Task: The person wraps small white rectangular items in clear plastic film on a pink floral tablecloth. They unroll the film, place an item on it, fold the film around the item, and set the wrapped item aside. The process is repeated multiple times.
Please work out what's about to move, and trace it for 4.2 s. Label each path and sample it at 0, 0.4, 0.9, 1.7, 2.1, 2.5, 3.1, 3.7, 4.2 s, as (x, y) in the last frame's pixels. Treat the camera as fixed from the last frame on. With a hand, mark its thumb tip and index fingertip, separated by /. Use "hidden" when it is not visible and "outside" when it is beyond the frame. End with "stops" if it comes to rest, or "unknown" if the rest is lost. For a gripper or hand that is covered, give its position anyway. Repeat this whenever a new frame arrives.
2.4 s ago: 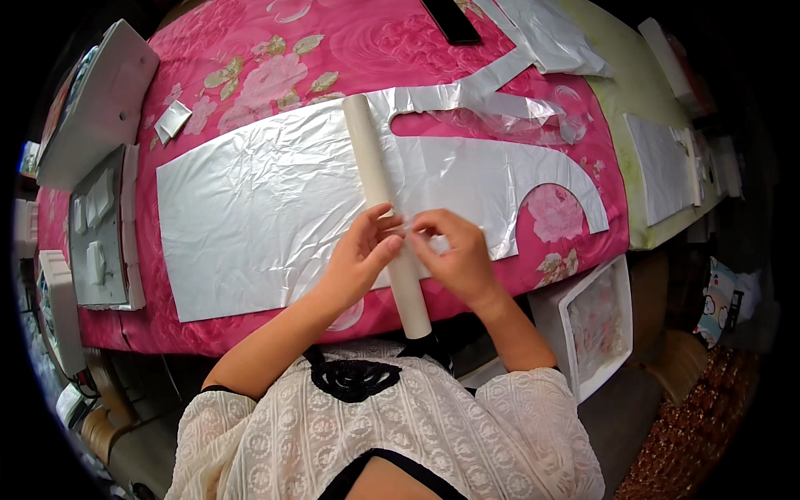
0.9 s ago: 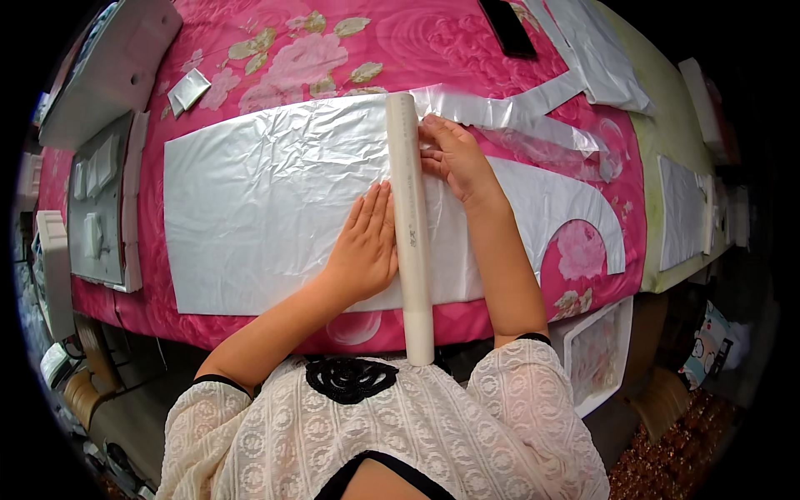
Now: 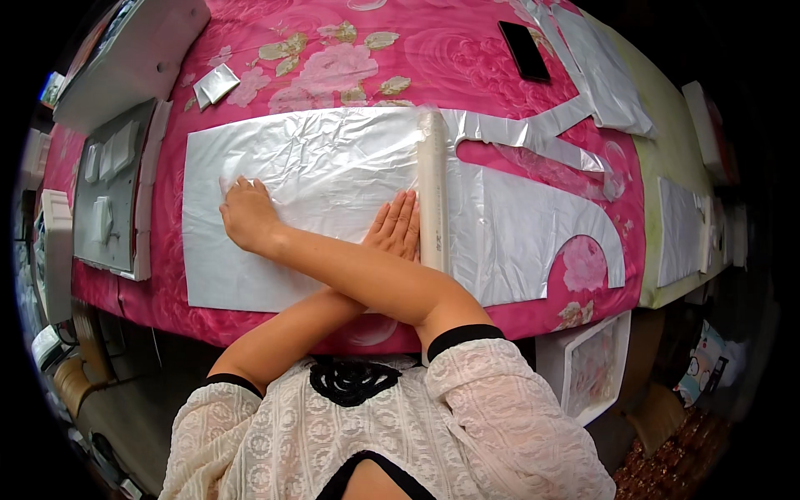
cream plastic rolling tube: (432, 225) (439, 237) (349, 238) (206, 244) (212, 256) (282, 264) (290, 302) (291, 313) (313, 316)
thin translucent plastic apron: (338, 187) (321, 203) (285, 208) (216, 226) (226, 222) (303, 230) (317, 263) (337, 245) (373, 208)
left hand: (417, 245)/(417, 203) (425, 250)/(424, 201) (258, 284)/(243, 234) (246, 330)/(201, 300) (198, 341)/(262, 320) (277, 312)/(302, 309) (265, 364)/(304, 366) (267, 382)/(304, 372) (259, 363)/(264, 337)
right hand: (221, 213)/(223, 179) (389, 256)/(381, 209) (314, 312)/(289, 278) (187, 231)/(175, 191) (194, 192)/(215, 164) (285, 181)/(305, 166) (349, 171)/(353, 178) (380, 147)/(386, 155) (414, 110)/(417, 117)

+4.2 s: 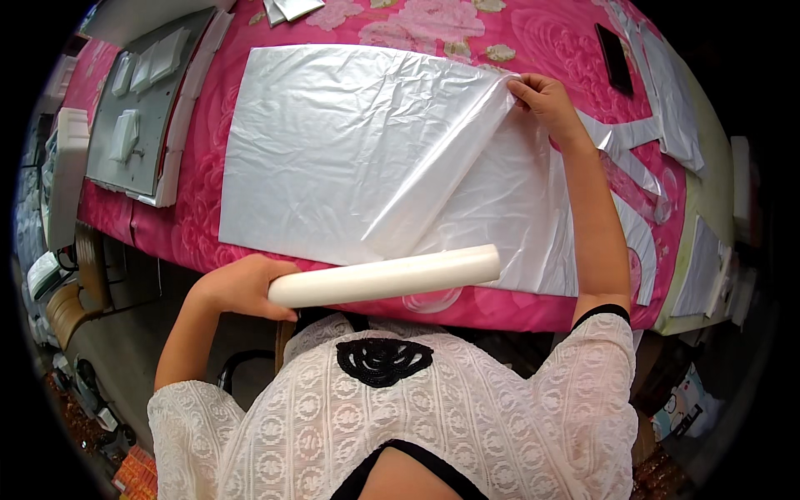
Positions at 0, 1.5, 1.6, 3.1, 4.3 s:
cream plastic rolling tube: (385, 278) (423, 93) stops
thin translucent plastic apron: (444, 169) (474, 195) (474, 195) (410, 218) (419, 158)
left hand: (292, 319)/(300, 290) (409, 311)/(422, 244) (409, 311)/(422, 244) (387, 303)/(394, 288) (399, 207)/(400, 158)
right hand: (507, 81)/(506, 88) (508, 438)/(538, 424) (481, 372)/(501, 336) (438, 234)/(408, 211) (431, 180)/(433, 193)

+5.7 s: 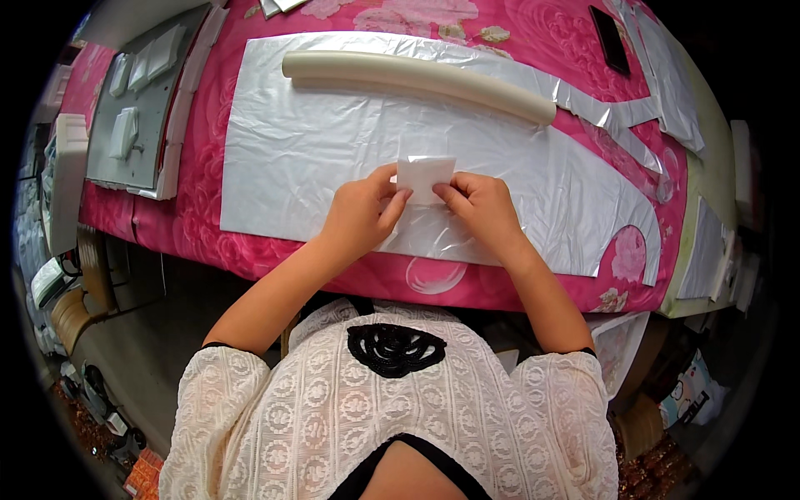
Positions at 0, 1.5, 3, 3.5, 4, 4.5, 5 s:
cream plastic rolling tube: (422, 77) (422, 77) (456, 167) (496, 190) (502, 184) (496, 195) (504, 198)
thin translucent plastic apron: (425, 177) outside stops
thin translucent plastic apron: (375, 156) (375, 156) (375, 156) (524, 180) (521, 184) (408, 152) (443, 159)
left hand: (408, 198)/(398, 168) (334, 290)/(344, 293) (463, 229)/(464, 159) (503, 245)/(519, 191) (478, 205)/(478, 204) (301, 143)/(304, 143) (467, 200)/(491, 156)
right hand: (440, 191)/(442, 193) (313, 293)/(300, 254) (492, 217)/(499, 177) (643, 231)/(646, 227) (468, 285)/(488, 266) (475, 300)/(492, 301) (479, 304)/(492, 306)

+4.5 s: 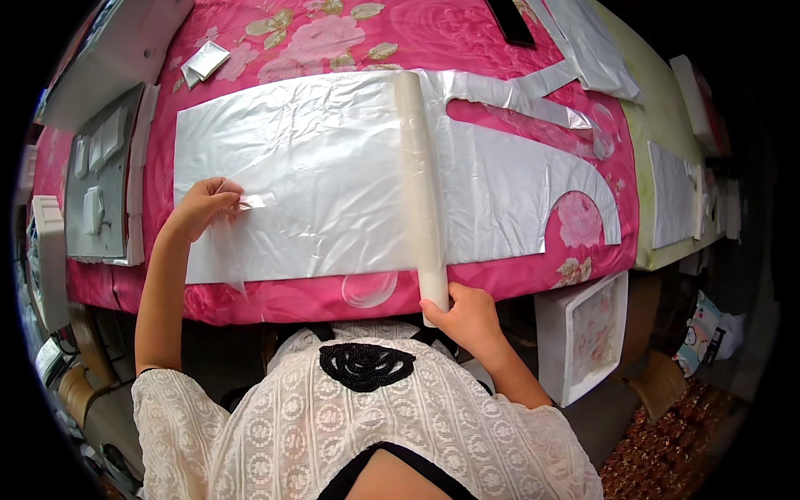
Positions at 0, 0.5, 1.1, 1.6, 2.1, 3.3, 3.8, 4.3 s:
cream plastic rolling tube: (424, 200) (433, 201) (423, 202) (425, 201) (425, 201) (381, 202) (271, 215) (211, 232)
thin translucent plastic apron: (331, 181) (325, 183) (327, 182) (345, 176) (336, 172) (321, 175) (291, 193) (250, 192)
left hand: (236, 195)/(240, 194) (385, 211)/(395, 165) (409, 218)/(406, 169) (408, 221)/(405, 171) (408, 220)/(403, 170) (305, 219)/(283, 163) (231, 307)/(208, 270) (234, 316)/(210, 289)
right hand: (421, 304)/(443, 302) (426, 307)/(444, 307) (421, 102)/(416, 119) (608, 96)/(592, 81) (569, 32)/(554, 10) (340, 254)/(326, 222) (267, 218)/(239, 190) (182, 185)/(192, 135)

